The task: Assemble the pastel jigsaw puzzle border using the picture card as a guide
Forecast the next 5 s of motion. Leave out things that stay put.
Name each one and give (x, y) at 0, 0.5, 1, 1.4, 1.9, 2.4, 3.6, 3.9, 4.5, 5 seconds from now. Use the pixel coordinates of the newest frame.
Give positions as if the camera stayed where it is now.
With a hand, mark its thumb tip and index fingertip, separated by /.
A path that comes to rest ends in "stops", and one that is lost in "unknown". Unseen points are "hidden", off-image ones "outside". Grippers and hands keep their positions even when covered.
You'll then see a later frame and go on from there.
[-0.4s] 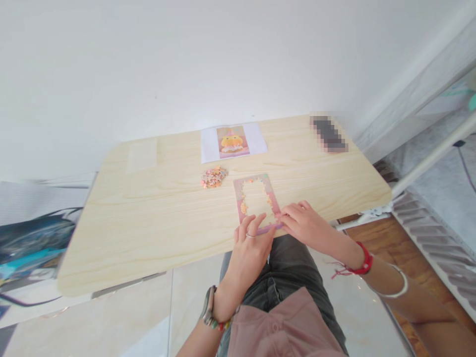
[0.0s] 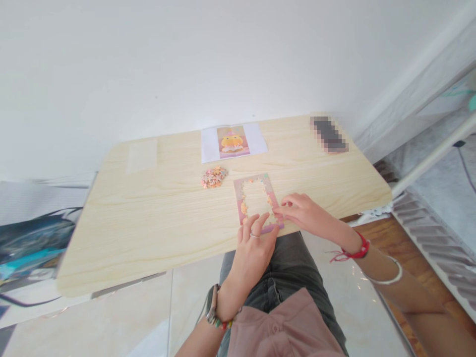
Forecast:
left hand: (270, 238)/(279, 228) (271, 238)/(281, 228) (271, 238)/(280, 227) (272, 238)/(280, 226) (268, 225)/(276, 213) (270, 226)/(276, 214) (272, 234)/(280, 224) (270, 235)/(275, 224) (270, 237)/(275, 224) (265, 234)/(270, 221)
right hand: (282, 217)/(276, 216) (279, 216)/(273, 215) (280, 223)/(274, 217) (280, 227)/(274, 217) (284, 226)/(282, 225) (283, 225)/(283, 224) (284, 224)/(283, 226) (285, 225)/(284, 228) (285, 226)/(284, 230) (284, 226)/(277, 216)

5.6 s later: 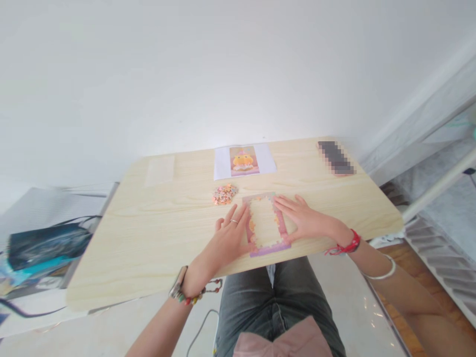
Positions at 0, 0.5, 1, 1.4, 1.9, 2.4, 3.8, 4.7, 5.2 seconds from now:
pile of loose puzzle pieces: (225, 194) (225, 194) (225, 194) (225, 194) (224, 195) (245, 184) (256, 186) stops
left hand: (252, 241)/(251, 211) (253, 238)/(252, 210) (249, 243)/(251, 213) (236, 234)/(234, 207) (222, 203)/(218, 196) (244, 189)/(241, 185) (245, 207)/(249, 191) (241, 206)/(245, 203) (243, 222)/(246, 208)
right hand: (284, 244)/(272, 202) (283, 241)/(271, 203) (283, 244)/(270, 205) (279, 222)/(270, 196) (229, 202)/(229, 191) (246, 189)/(239, 181) (264, 204)/(255, 195) (265, 189)/(265, 195) (266, 185)/(265, 188)

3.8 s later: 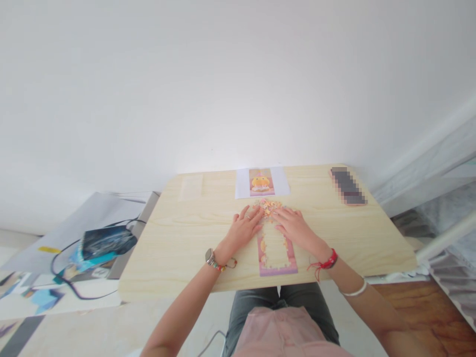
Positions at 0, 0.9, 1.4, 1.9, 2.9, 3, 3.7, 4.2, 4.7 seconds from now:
left hand: (261, 227)/(265, 212) (257, 226)/(260, 222) (258, 241)/(261, 228) (259, 227)/(262, 213) (253, 224)/(256, 211) (254, 220)/(257, 208) (263, 212)/(266, 203) (264, 213)/(266, 203) (265, 214)/(264, 208)
right hand: (277, 225)/(270, 216) (279, 212)/(279, 217) (280, 208)/(279, 210) (274, 218)/(270, 216) (273, 213)/(268, 211) (273, 209)/(266, 206) (272, 206)/(265, 202) (269, 199)/(264, 200) unknown

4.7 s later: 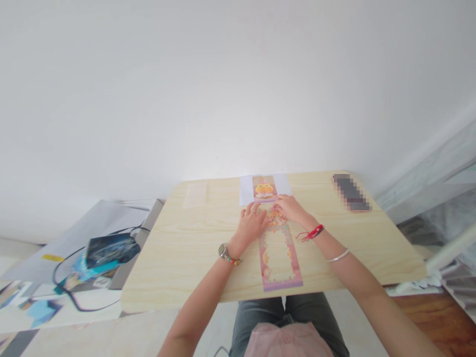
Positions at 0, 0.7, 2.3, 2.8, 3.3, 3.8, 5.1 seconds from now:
small pastel puzzle piece: hidden hidden hidden (268, 218) (274, 217) (282, 227) (274, 233)
left hand: (269, 220)/(268, 214) (263, 233)/(263, 218) (251, 231)/(253, 222) (264, 218)/(265, 222) (271, 220)/(272, 217) (276, 232)/(283, 227) (271, 234)/(272, 235)

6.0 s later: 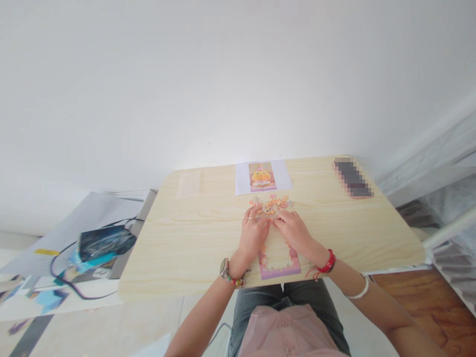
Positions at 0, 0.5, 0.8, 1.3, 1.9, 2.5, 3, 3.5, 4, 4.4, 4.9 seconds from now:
left hand: (268, 222)/(271, 221) (266, 223)/(269, 220) (255, 229)/(260, 223) (248, 212)/(250, 204) (242, 218)/(245, 211) (246, 208)/(249, 203) (247, 210)/(250, 207) (255, 215)/(259, 211) (256, 213)/(258, 209) (249, 211)/(250, 209) (238, 208)/(239, 207)
right hand: (274, 223)/(275, 228) (279, 221)/(275, 220) (284, 224)/(282, 223) (284, 201)/(281, 203) (275, 193)/(272, 196) (260, 201)/(259, 202) (267, 202)/(266, 204) (283, 205)/(280, 204) (274, 212)/(271, 213) (291, 199)/(289, 203) (292, 206)/(291, 207)

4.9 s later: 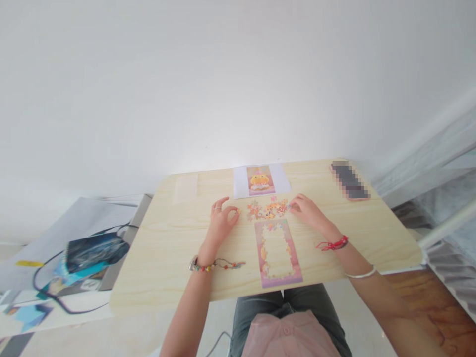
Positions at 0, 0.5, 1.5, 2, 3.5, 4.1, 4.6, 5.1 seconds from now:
small pastel puzzle piece: hidden hidden (249, 214) (253, 209) (280, 226) (278, 227) (278, 227) hidden
left hand: (237, 213)/(237, 211) (243, 215)/(247, 213) (244, 219)/(246, 217) (250, 211)/(251, 213) (275, 230)/(274, 227) (275, 234)/(275, 231) (253, 228)/(254, 223) (241, 223)/(242, 218)
right hand: (291, 209)/(290, 210) (261, 215)/(262, 217) (246, 221)/(245, 211) (259, 212)/(261, 214) (284, 227)/(280, 225) (282, 232)/(281, 231) (274, 224)/(277, 225) (253, 218)/(254, 216)

